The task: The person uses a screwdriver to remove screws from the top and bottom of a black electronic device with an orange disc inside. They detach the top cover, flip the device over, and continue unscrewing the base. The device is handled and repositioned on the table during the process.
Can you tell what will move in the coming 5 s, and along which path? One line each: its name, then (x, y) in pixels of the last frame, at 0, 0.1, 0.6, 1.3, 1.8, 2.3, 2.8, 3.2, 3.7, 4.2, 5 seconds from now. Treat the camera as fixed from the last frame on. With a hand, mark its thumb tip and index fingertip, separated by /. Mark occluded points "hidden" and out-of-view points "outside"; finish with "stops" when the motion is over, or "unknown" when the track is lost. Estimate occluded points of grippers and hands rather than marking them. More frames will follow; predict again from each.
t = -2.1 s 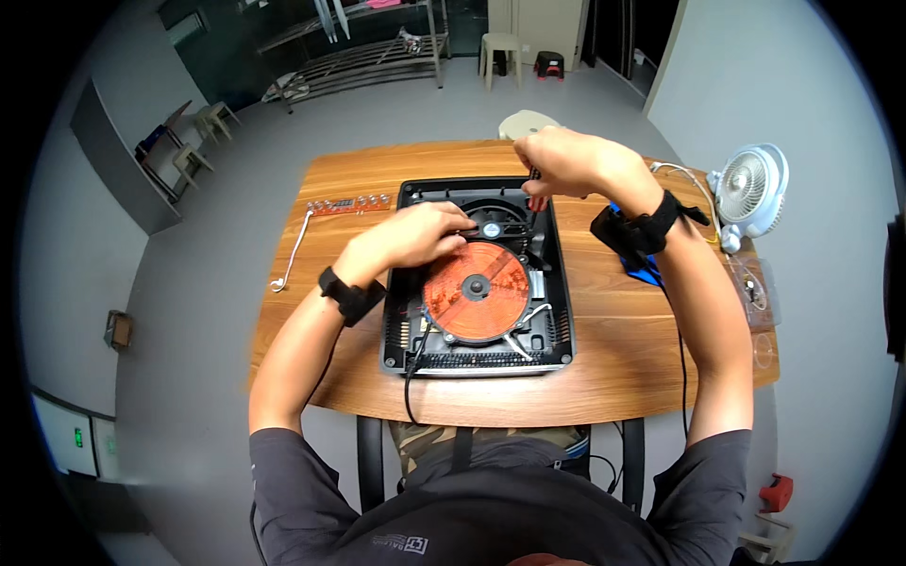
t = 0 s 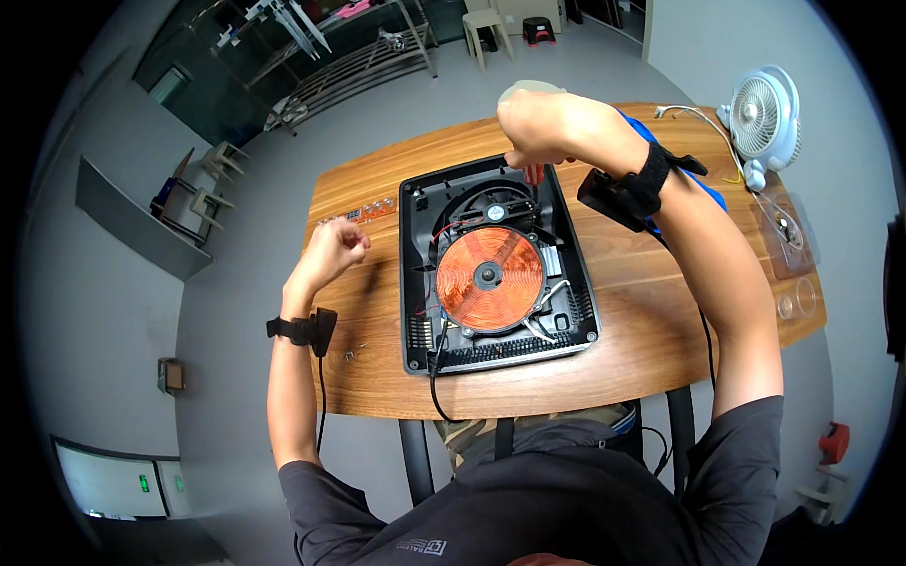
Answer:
screwdriver with red, white and black handle: (534, 173) (534, 172) (531, 168) (534, 168) (509, 139) (480, 148) (486, 150) (477, 157) (473, 155) (453, 174) (449, 182)
left hand: (363, 247)/(362, 247) (380, 221)/(381, 219) (444, 191)/(449, 183) (462, 194)/(459, 188) (462, 201)/(461, 190) (456, 202)/(455, 191) (458, 205)/(457, 194) (457, 210)/(456, 197) (443, 220)/(445, 197) (460, 236)/(458, 215) (462, 233)/(458, 216)
right hand: (519, 153)/(545, 148) (520, 152)/(548, 148) (520, 150)/(546, 144) (524, 151)/(542, 133) (510, 119)/(527, 106) (484, 131)/(500, 116) (487, 135)/(503, 119) (470, 137)/(491, 120) (465, 136)/(491, 118) (436, 160)/(457, 136) (432, 169)/(449, 145)

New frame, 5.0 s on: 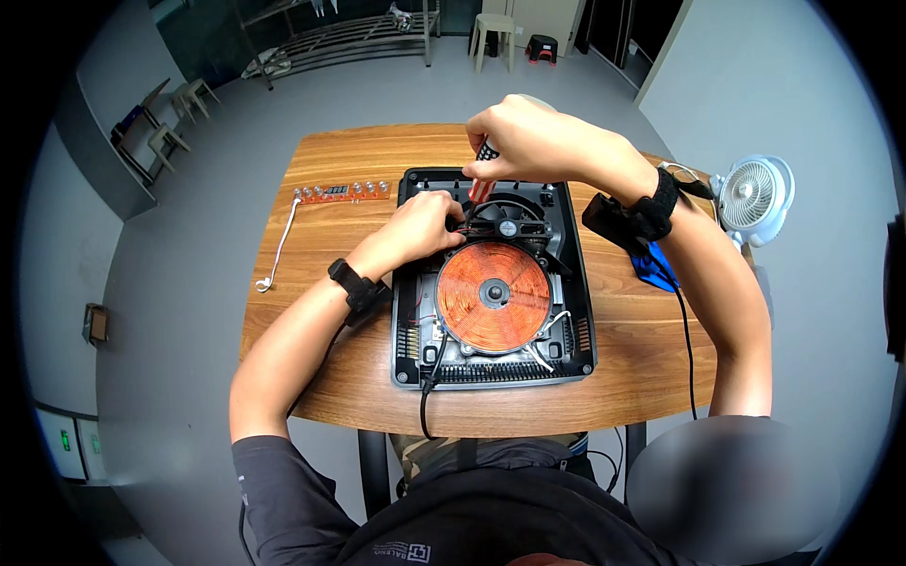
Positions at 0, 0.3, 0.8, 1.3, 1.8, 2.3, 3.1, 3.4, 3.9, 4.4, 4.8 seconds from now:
right hand: (469, 169)/(489, 149) (461, 171)/(478, 146) (462, 170)/(481, 147) (458, 170)/(476, 148) (466, 167)/(478, 122) (458, 154)/(463, 149) (443, 163)/(443, 123) (441, 154)/(450, 136) (449, 156)/(459, 134) (447, 161)/(443, 124) (451, 163)/(451, 137)

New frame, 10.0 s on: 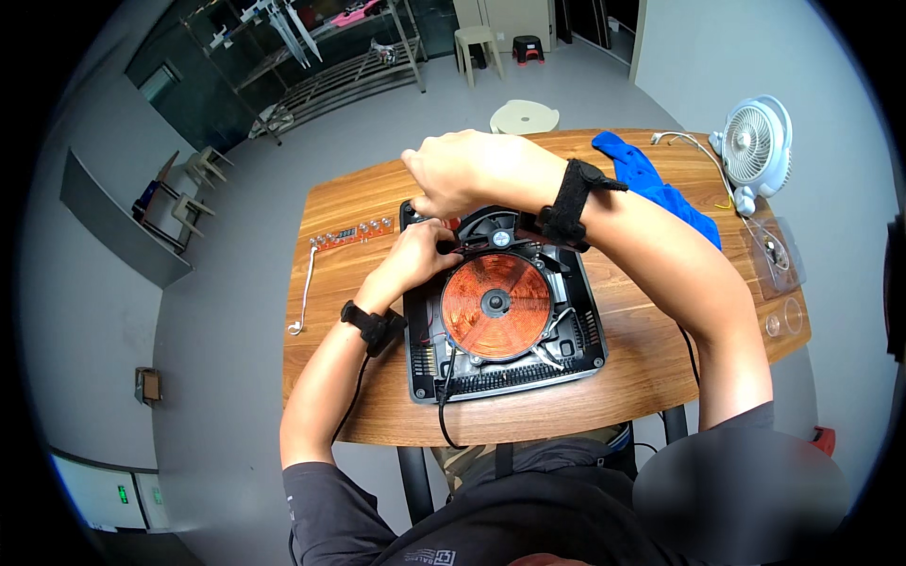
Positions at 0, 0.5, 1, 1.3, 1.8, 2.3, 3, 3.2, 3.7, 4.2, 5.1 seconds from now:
screwdriver with red, white and black handle: (450, 224) (451, 223) (467, 214) (454, 216) (457, 217) (453, 219) (469, 213) (461, 217) (461, 215) (464, 213) (454, 203)
left hand: (461, 258)/(455, 240) (461, 258)/(457, 239) (467, 254)/(461, 236) (460, 259)/(454, 240) (461, 257)/(456, 238) (460, 256)/(456, 238) (464, 255)/(460, 234) (460, 254)/(458, 233) (355, 284)/(354, 271) (330, 306)/(328, 293) (379, 287)/(377, 273)
right hand: (430, 194)/(430, 168) (424, 201)/(430, 169) (437, 197)/(436, 160) (436, 202)/(429, 170) (435, 200)/(438, 176) (444, 197)/(440, 175) (460, 205)/(450, 175) (459, 206)/(450, 176) (457, 199)/(455, 170) (457, 196)/(456, 169) (447, 190)/(460, 173)

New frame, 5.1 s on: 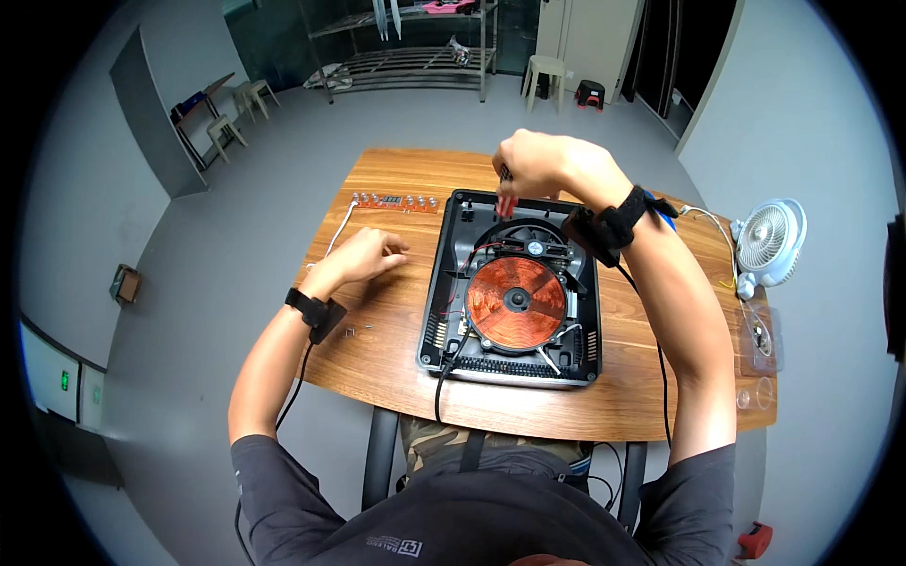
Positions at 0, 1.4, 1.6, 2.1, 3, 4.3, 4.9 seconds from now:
screwdriver with red, white and black handle: (505, 204) (645, 271) (639, 283) (626, 290) (644, 279) stops
orange control circuit board with white cable: (395, 202) (395, 202) (395, 202) (395, 202) (397, 204) (422, 155) (529, 210)
left hand: (404, 259)/(404, 246) (434, 265)/(439, 254) (433, 268)/(438, 254) (434, 269)/(439, 254) (376, 213)/(385, 187) (414, 168)/(423, 149) (518, 218)/(522, 201)
right hand: (505, 190)/(517, 181) (634, 271)/(654, 272) (631, 288)/(648, 284) (618, 303)/(639, 283) (590, 275)/(605, 284) (585, 278)/(596, 286) (595, 234)/(597, 222)

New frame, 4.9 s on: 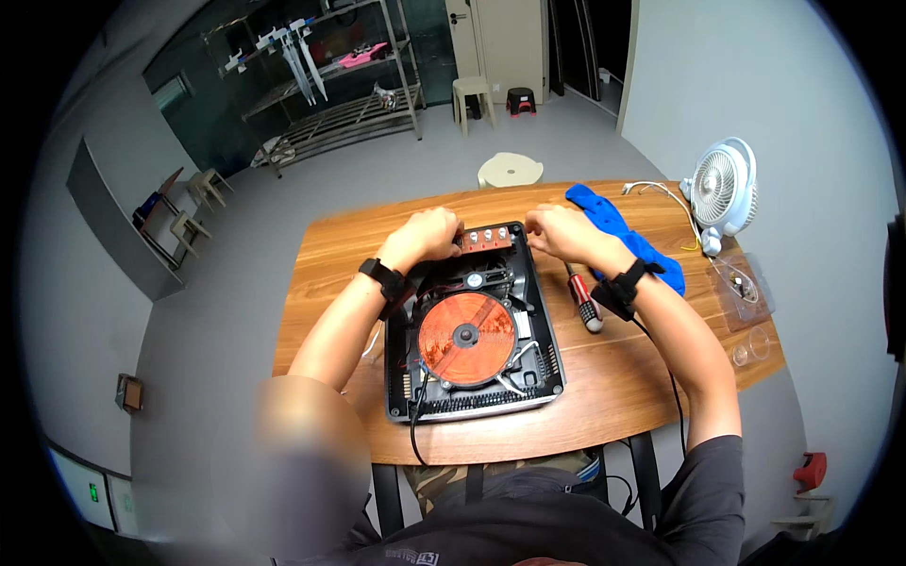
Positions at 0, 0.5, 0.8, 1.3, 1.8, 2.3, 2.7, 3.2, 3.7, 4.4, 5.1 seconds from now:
left hand: (455, 254)/(456, 235) (464, 255)/(463, 238) (464, 258)/(463, 241) (448, 245)/(447, 231) (409, 269)/(410, 248) (407, 267)/(406, 249) (410, 269)/(408, 250) (406, 269)/(409, 249) (403, 268)/(408, 249) (354, 277)/(354, 270) (354, 277)/(354, 277)
right hand: (532, 246)/(532, 234) (515, 246)/(511, 229) stops

